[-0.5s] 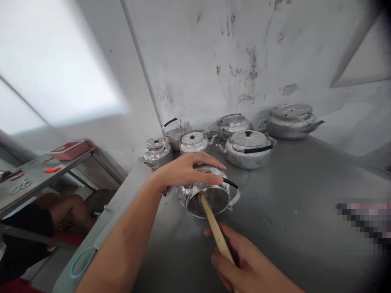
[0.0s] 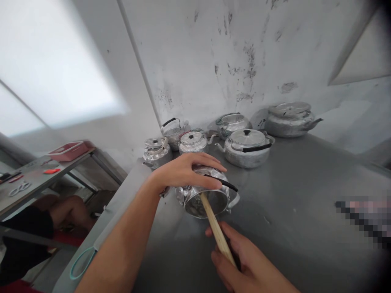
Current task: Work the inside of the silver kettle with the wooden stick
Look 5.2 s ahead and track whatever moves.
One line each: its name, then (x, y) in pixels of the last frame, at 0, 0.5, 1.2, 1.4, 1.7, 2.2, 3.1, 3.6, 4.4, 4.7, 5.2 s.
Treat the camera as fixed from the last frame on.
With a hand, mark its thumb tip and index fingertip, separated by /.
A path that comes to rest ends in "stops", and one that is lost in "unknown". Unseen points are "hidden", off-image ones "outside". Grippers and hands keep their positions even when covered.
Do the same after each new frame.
right hand: (210, 248)/(203, 237) (208, 250)/(200, 236) (208, 246)/(203, 239) (208, 240)/(205, 240) (207, 234)/(207, 248) (209, 238)/(207, 248) (208, 240)/(205, 245) (212, 237)/(206, 243) (214, 234)/(210, 247) (213, 233)/(210, 245) (212, 231)/(212, 247)

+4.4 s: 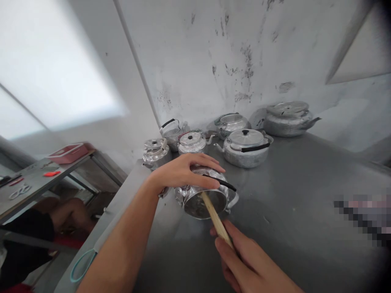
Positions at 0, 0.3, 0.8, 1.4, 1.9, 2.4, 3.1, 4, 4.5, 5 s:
right hand: (213, 234)/(210, 248) (212, 233)/(210, 245) (211, 231)/(212, 247) (212, 230)/(218, 251) (211, 229)/(215, 250) (209, 228)/(213, 250) (211, 234)/(210, 248) (210, 236)/(209, 247) (210, 228)/(209, 246) (211, 239)/(209, 252)

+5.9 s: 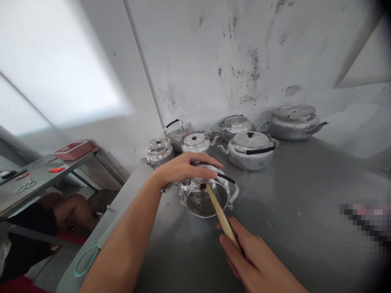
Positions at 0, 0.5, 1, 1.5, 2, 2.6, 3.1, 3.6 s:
wooden stick: (225, 225) (225, 234) (222, 238) (221, 240) (216, 242) stops
left hand: (219, 175)/(225, 169) (225, 188)/(233, 176) (224, 189)/(231, 176) (222, 185)/(230, 173) stops
right hand: (221, 232)/(216, 236) (218, 236)/(215, 243) (212, 236)/(212, 249) (207, 260)/(202, 237) (211, 281)/(205, 259) (207, 261)/(204, 251) (210, 271)/(208, 261) (214, 274)/(212, 263)

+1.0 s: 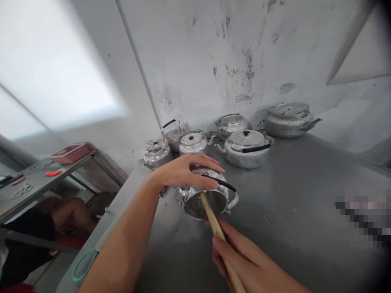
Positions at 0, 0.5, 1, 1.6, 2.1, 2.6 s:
right hand: (209, 234)/(209, 248) (204, 258)/(200, 236) (209, 279)/(203, 257) (204, 259)/(201, 249) (208, 270)/(206, 259) (212, 272)/(210, 262)

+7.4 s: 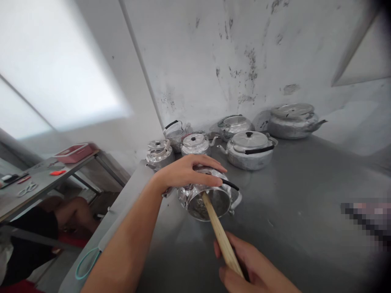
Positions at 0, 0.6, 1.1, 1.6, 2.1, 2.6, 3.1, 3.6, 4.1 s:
open silver kettle with black handle: (206, 195) (207, 195) (206, 191) (195, 195) (181, 205) (181, 203) (180, 202) (181, 201) (179, 205)
wooden stick: hidden hidden (226, 232) (249, 230) (239, 229) (239, 221) (230, 214) (228, 215) (222, 227)
left hand: (222, 183)/(229, 173) (223, 183)/(230, 173) (221, 176)/(223, 168) (207, 190)/(208, 167) (207, 191)/(200, 172) (208, 180)/(200, 171) (205, 176)/(200, 179) (210, 176)/(202, 178) (207, 184)/(204, 183)

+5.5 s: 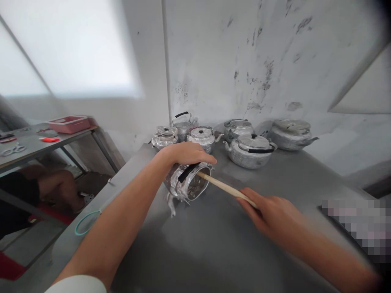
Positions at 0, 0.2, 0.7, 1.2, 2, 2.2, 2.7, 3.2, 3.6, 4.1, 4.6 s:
wooden stick: (232, 191) (229, 189) (230, 198) (227, 197) (228, 195) stops
right hand: (240, 201)/(242, 203) (238, 199)/(241, 203) (238, 208)/(243, 213) (238, 209)/(243, 213) (240, 207)/(242, 209) (239, 207)/(241, 208) (240, 206)/(243, 208) (241, 207)/(243, 209) stops

